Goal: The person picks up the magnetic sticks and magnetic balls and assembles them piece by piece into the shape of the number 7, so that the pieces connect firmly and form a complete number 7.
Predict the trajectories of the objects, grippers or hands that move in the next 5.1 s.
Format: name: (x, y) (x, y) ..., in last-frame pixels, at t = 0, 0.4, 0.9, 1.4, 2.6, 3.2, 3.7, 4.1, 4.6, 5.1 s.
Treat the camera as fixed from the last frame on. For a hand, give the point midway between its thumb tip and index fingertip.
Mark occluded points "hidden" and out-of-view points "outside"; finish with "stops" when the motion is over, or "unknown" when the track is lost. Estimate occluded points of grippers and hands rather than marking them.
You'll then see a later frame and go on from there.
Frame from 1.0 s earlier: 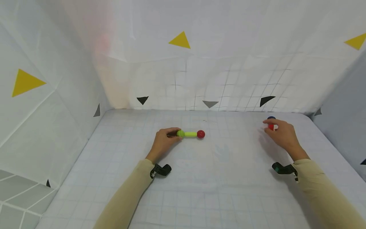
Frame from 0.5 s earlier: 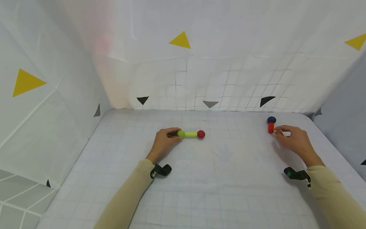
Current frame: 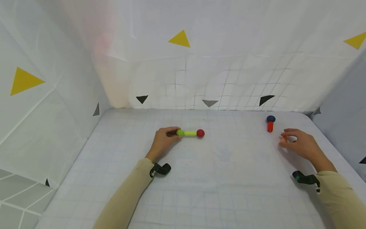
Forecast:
long peach magnetic stick: (283, 139) (288, 140) (289, 141) (291, 142) (260, 133) (249, 134) (236, 136) (228, 138) (217, 140) (210, 142)
right hand: (285, 139) (287, 141) (293, 142) (295, 143) (263, 133) (251, 134) (239, 136) (230, 137) (220, 139) (212, 142)

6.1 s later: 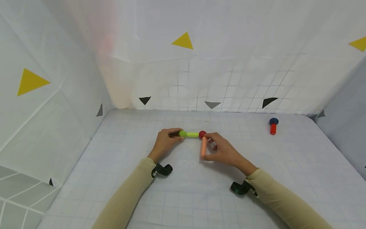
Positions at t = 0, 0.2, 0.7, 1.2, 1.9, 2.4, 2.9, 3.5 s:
left hand: (187, 135) (187, 135) (187, 135) (187, 135) (190, 133) (204, 147) stops

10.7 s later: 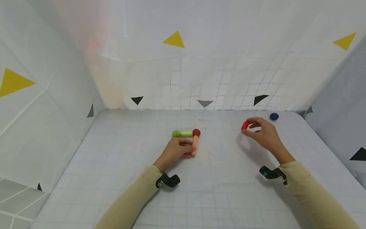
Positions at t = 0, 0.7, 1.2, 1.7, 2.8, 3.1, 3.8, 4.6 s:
short red magnetic stick: (245, 126) (235, 131) (225, 137) (216, 143) (201, 155) (198, 158) (194, 161) (194, 161)
right hand: (249, 126) (238, 132) (229, 137) (219, 143) (204, 156) (201, 159) (197, 162) (197, 162)

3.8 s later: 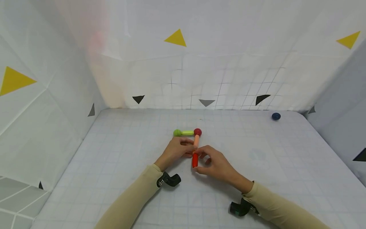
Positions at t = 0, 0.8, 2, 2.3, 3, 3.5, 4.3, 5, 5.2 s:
left hand: (200, 145) (200, 146) (200, 146) (200, 146) (200, 146) (200, 146) (200, 145) (197, 152) (197, 155)

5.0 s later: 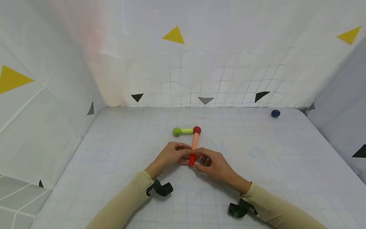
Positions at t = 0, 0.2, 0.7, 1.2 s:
right hand: (197, 160) (197, 160) (198, 159) (205, 152)

